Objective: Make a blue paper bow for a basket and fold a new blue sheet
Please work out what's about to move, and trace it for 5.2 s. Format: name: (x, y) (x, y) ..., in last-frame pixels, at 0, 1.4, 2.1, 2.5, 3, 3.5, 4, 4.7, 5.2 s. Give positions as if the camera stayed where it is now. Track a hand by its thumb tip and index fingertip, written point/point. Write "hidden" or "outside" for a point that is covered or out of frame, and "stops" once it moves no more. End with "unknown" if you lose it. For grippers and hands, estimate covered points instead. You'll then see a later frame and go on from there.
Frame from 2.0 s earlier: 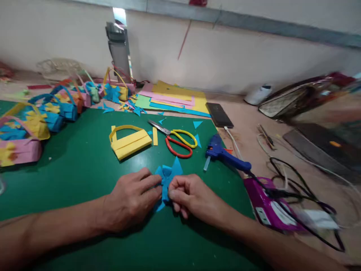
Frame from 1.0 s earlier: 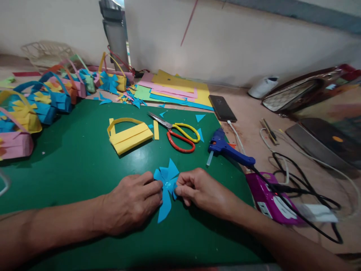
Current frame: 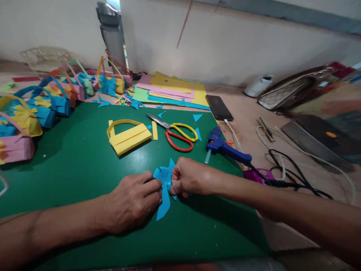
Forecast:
left hand: (160, 199)/(157, 200) (155, 186)/(163, 189) (160, 200)/(160, 201) (160, 199)/(159, 202) (163, 205)/(166, 195) (165, 207)/(169, 193) (168, 202)/(167, 198) (165, 196)/(167, 196) (157, 190)/(169, 190)
right hand: (172, 193)/(180, 192) (182, 190)/(184, 194) (181, 190)/(184, 196) (183, 191)/(182, 195) (182, 190)/(181, 197) (183, 191)/(180, 196) (179, 183)/(188, 193) (182, 192)/(174, 193) (183, 208)/(174, 194)

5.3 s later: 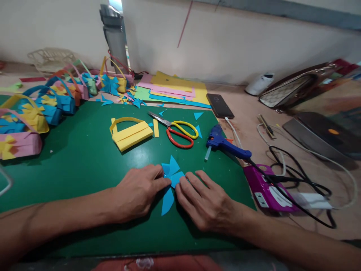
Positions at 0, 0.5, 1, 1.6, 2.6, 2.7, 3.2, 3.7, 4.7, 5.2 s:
blue paper bow: (171, 181) (170, 178) (170, 177) (170, 178) (169, 175) (169, 175) (166, 173) stops
left hand: (158, 188)/(170, 185) (153, 185)/(166, 182) (156, 188)/(168, 184) (158, 189)/(168, 183) (166, 187)/(167, 181) (166, 188)/(166, 184) (164, 190)/(166, 185) (163, 194)/(165, 187) (164, 195)/(166, 188) (164, 199)/(167, 187)
right hand: (186, 198)/(176, 187) (185, 185)/(179, 177) (192, 203)/(179, 194) (191, 204)/(181, 196) (177, 185)/(174, 190) (174, 181)/(173, 187) (172, 174)/(175, 183) (173, 174)/(175, 184) (174, 178)/(180, 189) (173, 178)/(180, 189)

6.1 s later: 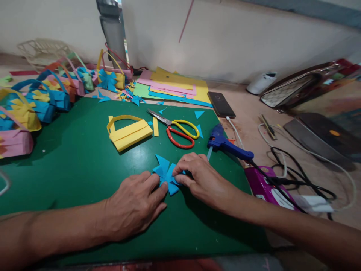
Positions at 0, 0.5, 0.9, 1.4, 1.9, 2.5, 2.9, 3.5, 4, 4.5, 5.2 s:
blue hot glue gun: (223, 142) (223, 142) (223, 142) (223, 142) (223, 142) (223, 142) (223, 142) (221, 140) (242, 127) (231, 152) (214, 192)
left hand: (164, 202)/(166, 189) (164, 202)/(165, 190) (164, 200)/(165, 189) (164, 201)/(166, 190) (164, 200)/(165, 190) (173, 216)/(173, 188) (173, 212)/(172, 191) (171, 209)/(174, 188) stops
right hand: (176, 175)/(175, 180) (174, 172)/(180, 183) (172, 173)/(178, 182) (172, 175)/(177, 182) (171, 176)/(177, 183) (173, 177)/(172, 171) (173, 178)/(170, 170) (226, 149)/(224, 137) (246, 137)/(243, 124) unknown

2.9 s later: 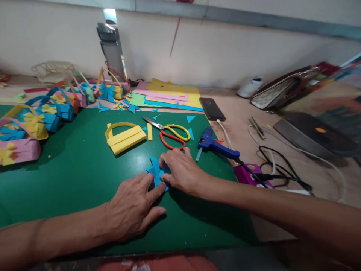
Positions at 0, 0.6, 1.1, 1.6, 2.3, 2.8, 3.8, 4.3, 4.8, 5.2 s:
blue hot glue gun: (212, 143) (209, 141) (223, 128) (214, 150) (200, 188) (198, 185) (199, 183) (196, 184) (201, 186) (198, 185)
right hand: (164, 177)/(161, 170) (214, 149)/(212, 138) (225, 136)/(224, 125) unknown

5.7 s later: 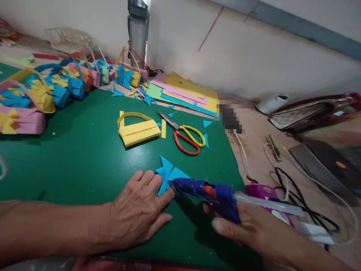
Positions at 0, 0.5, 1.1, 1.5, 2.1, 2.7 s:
right hand: (205, 219)/(202, 208) (204, 217)/(202, 209) (200, 213)/(201, 215) (199, 211)/(199, 212) (202, 216)/(202, 209) (204, 218)/(202, 210)

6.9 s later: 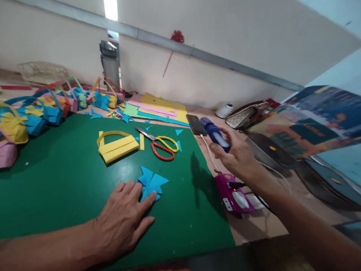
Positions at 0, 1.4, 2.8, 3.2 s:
blue hot glue gun: (215, 133) (194, 152) stops
left hand: (151, 213)/(157, 195) (130, 183)/(135, 186) (146, 209)/(147, 194) (149, 209)/(147, 198)
right hand: (209, 143)/(209, 135) (157, 177)/(159, 180) (158, 194)/(150, 195) (167, 192)/(165, 194)

